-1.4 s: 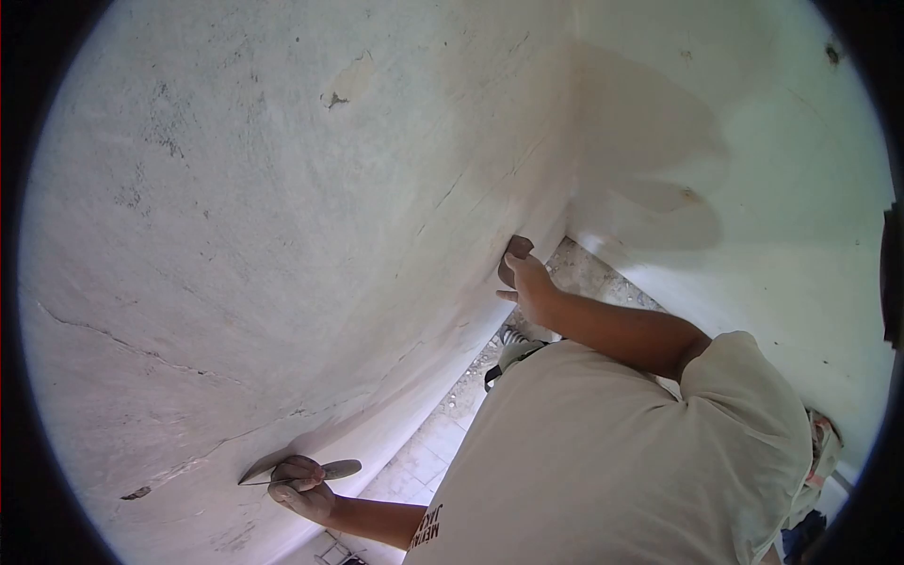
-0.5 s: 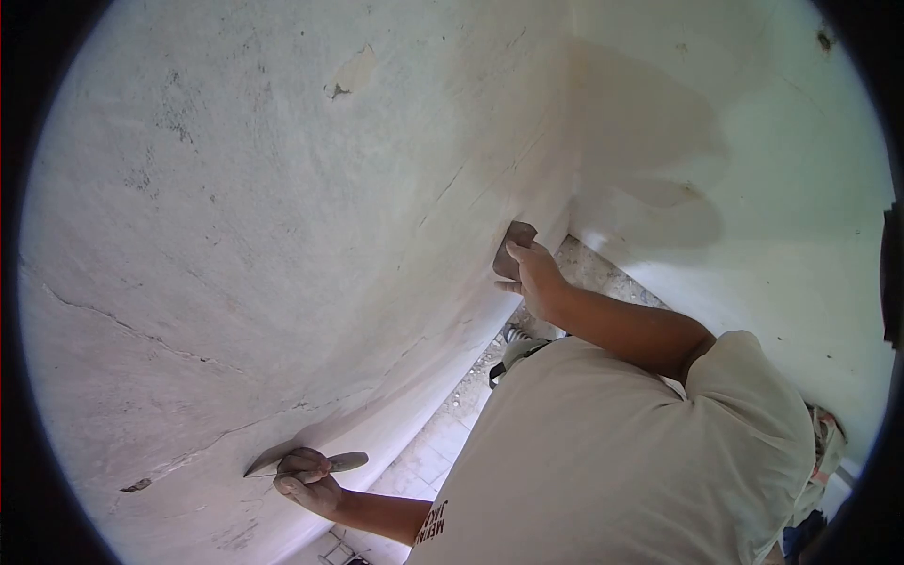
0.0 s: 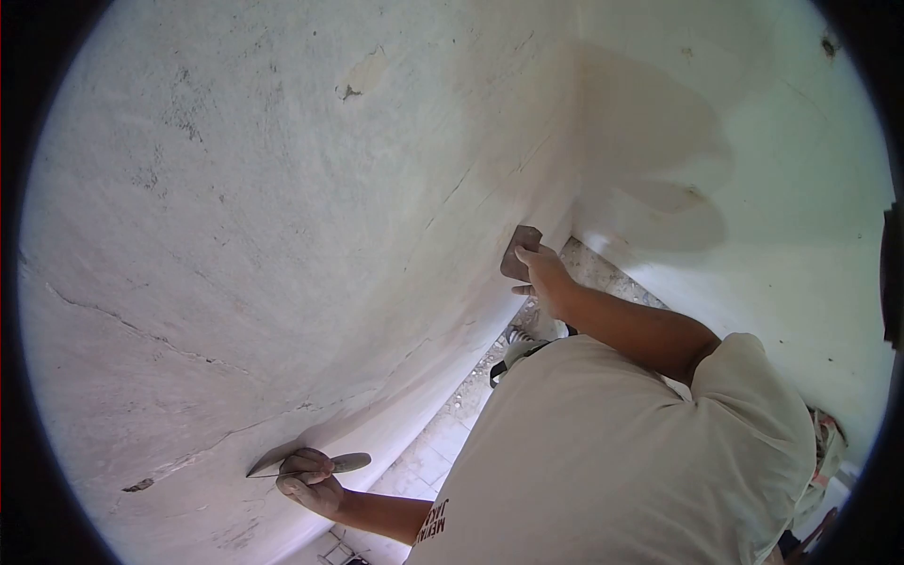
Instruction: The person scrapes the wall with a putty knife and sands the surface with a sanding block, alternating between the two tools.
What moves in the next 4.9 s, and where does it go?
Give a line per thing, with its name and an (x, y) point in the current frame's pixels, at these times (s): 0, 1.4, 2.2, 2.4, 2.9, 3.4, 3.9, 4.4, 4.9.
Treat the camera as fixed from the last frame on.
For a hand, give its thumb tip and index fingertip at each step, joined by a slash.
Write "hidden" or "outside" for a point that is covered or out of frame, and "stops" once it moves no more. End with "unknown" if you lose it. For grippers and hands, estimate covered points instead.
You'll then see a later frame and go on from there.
brown sandpaper sanding pad: (520, 251) (536, 253) (524, 256) (518, 249) (531, 238) (536, 239) (535, 230) (537, 228) (537, 235)
right hand: (515, 247)/(514, 245) (530, 253)/(530, 247) (517, 249)/(521, 245) (513, 247)/(512, 241) (526, 237)/(530, 227) (529, 237)/(531, 227) (532, 228)/(531, 218) (531, 227)/(533, 214) (531, 234)/(532, 222)

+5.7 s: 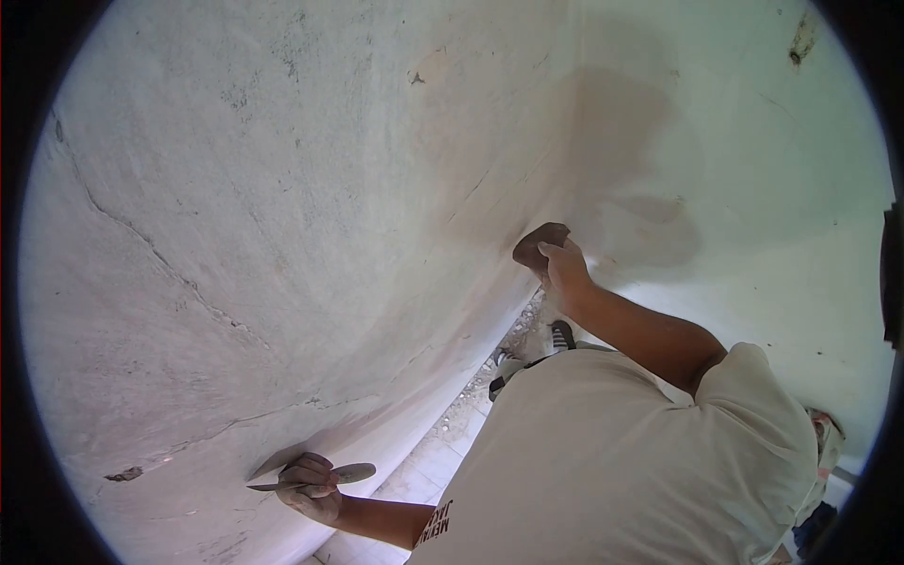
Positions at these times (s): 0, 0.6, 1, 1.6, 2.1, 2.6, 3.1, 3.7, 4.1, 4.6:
metal putty knife with grey handle: (315, 480) (317, 488) (304, 502) (308, 506) (317, 505) (318, 504) (318, 502) (312, 504) stops
brown sandpaper sanding pad: (540, 246) (529, 248) (532, 249) (514, 266) (518, 267) (519, 261) (467, 310) (491, 311) (520, 250) (471, 175)
left hand: (295, 498)/(324, 493) (298, 509)/(330, 502) (300, 529)/(324, 513) (310, 531)/(334, 515) (324, 531)/(343, 516) (329, 529)/(345, 513) (330, 527)/(346, 512) (318, 533)/(339, 517) stops
right hand: (539, 245)/(536, 233) (522, 246)/(523, 234) (526, 247)/(523, 236) (503, 271)/(512, 250) (510, 269)/(515, 250) (510, 269)/(515, 247) (447, 323)/(466, 299) (493, 293)/(488, 293) (526, 243)/(521, 229) (458, 228)/(457, 151)

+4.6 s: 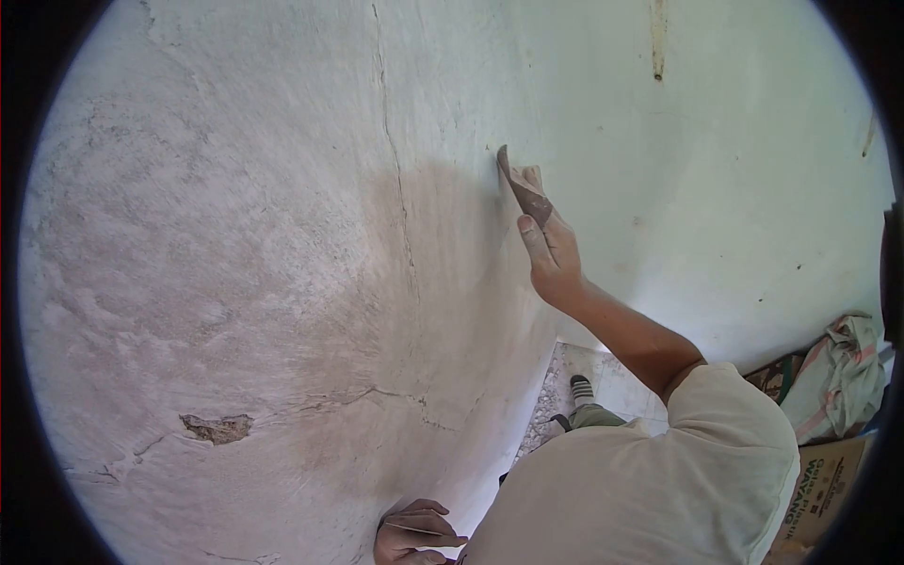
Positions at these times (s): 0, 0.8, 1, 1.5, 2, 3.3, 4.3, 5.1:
brown sandpaper sanding pad: (524, 188) (516, 119) (515, 123) (510, 142) (499, 171) (516, 139) (505, 180) (479, 156)
left hand: outside/(461, 542) (449, 562)/(460, 545) (457, 558)/(460, 543) (459, 555)/(456, 545) (457, 563)/(458, 547) (457, 558)/(462, 539) (460, 558)/(462, 543) (444, 550)/(459, 522)
right hand: (523, 218)/(514, 179) (518, 150)/(511, 98) (522, 155)/(506, 103) (519, 170)/(500, 124) (507, 207)/(491, 155) (527, 164)/(511, 115) (525, 193)/(498, 153) (467, 188)/(461, 143)

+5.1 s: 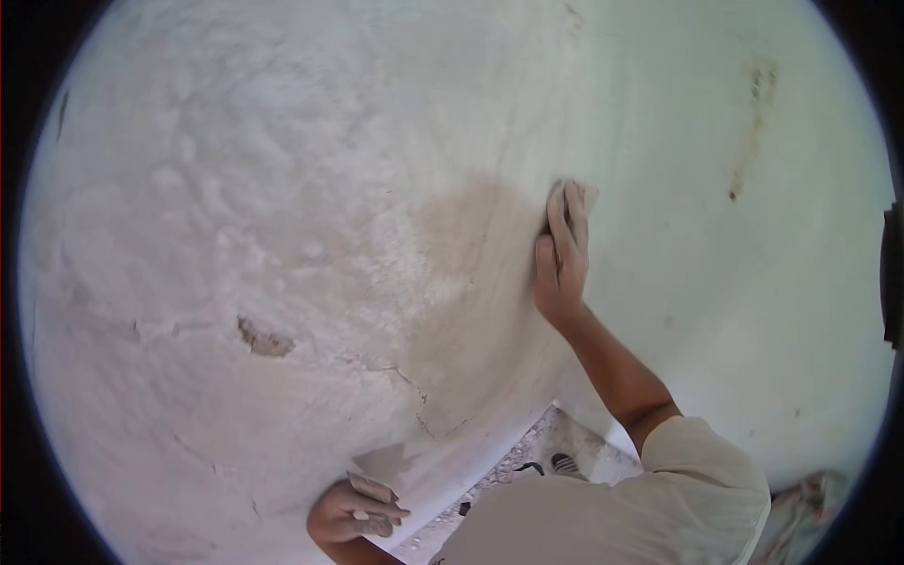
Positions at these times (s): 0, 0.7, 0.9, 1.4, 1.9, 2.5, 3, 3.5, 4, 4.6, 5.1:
metal putty knife with grey handle: (379, 508) (440, 522) (472, 528) (508, 526) (517, 533) (518, 528) (521, 527) (518, 517) (522, 513) stops
brown sandpaper sanding pad: (558, 215) (531, 250) (587, 167) (566, 215) (541, 243) (592, 178) (590, 189) (597, 192) (568, 250) (572, 221) (590, 203)
left hand: (382, 531)/(406, 514) (420, 513)/(450, 523) (436, 525)/(458, 525) (481, 516)/(464, 505) (491, 524)/(477, 513) (487, 519)/(476, 507) (484, 519)/(475, 507) (487, 510)/(478, 498) (490, 507)/(484, 493) stops
right hand: (537, 237)/(547, 198) (527, 282)/(512, 260) (564, 194)/(559, 158) (553, 248)/(541, 207) (539, 273)/(525, 236) (583, 202)/(577, 163) (573, 224)/(564, 187) (580, 220)/(582, 185) (567, 273)/(556, 246) (567, 254)/(554, 224) (577, 231)/(572, 200)

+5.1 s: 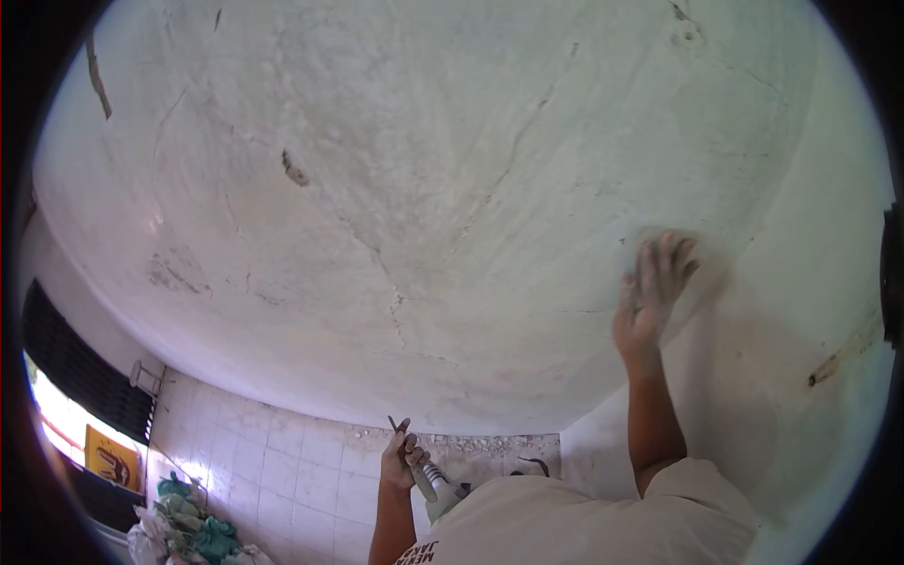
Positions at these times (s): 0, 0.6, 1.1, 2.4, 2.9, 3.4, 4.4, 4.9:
metal putty knife with grey handle: (412, 460) (357, 461) (307, 457) (289, 461) (284, 444) (308, 432) (496, 428) (536, 427)
brown sandpaper sanding pad: (660, 260) (487, 140) (242, 192) (312, 385) (290, 412) (303, 408) (297, 377) (328, 346)
left hand: (399, 432)/(407, 421) (344, 433)/(352, 422) (296, 432)/(302, 423) (288, 432)/(288, 454) (276, 416)/(290, 414) (292, 402)/(296, 409) (300, 379)/(294, 379) (337, 345)/(314, 328)
right hand: (630, 278)/(642, 243) (472, 189)/(448, 137) (258, 215)/(226, 200) (318, 399)/(304, 390) (288, 419)/(287, 416) (314, 444)/(316, 428) (501, 435)/(501, 435) (541, 433)/(542, 433)

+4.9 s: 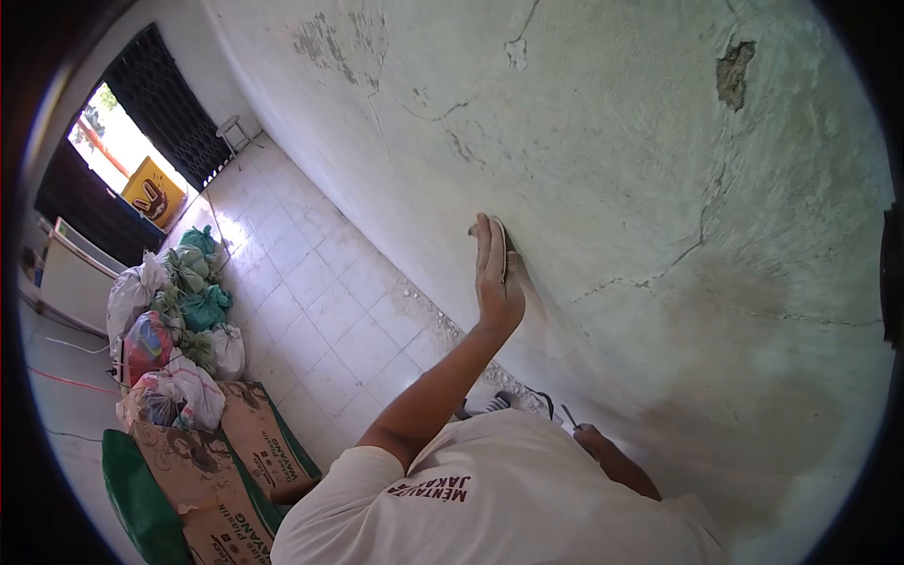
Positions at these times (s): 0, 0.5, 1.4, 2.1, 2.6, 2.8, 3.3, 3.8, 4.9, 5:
brown sandpaper sanding pad: (493, 246) (486, 239) (510, 250) (422, 182) (373, 141) (337, 112) (324, 101) (315, 98) (372, 152) (355, 132)
left hand: (503, 251)/(491, 216) (504, 241)/(478, 211) (532, 258)/(495, 224) (443, 185)/(409, 161) (391, 145)/(363, 126) (341, 106)/(323, 98) (329, 95)/(313, 88) (319, 92)/(307, 86) (386, 157)/(363, 133) (364, 130)/(344, 114)
right hand: (575, 436)/(573, 433) (570, 429)/(571, 431) (569, 422)/(570, 424) (548, 382)/(549, 384) (495, 346)/(497, 349) (487, 344)/(490, 347) (483, 351)/(486, 355) (475, 344)/(478, 348) (477, 357)/(480, 360) (479, 369)/(482, 371)

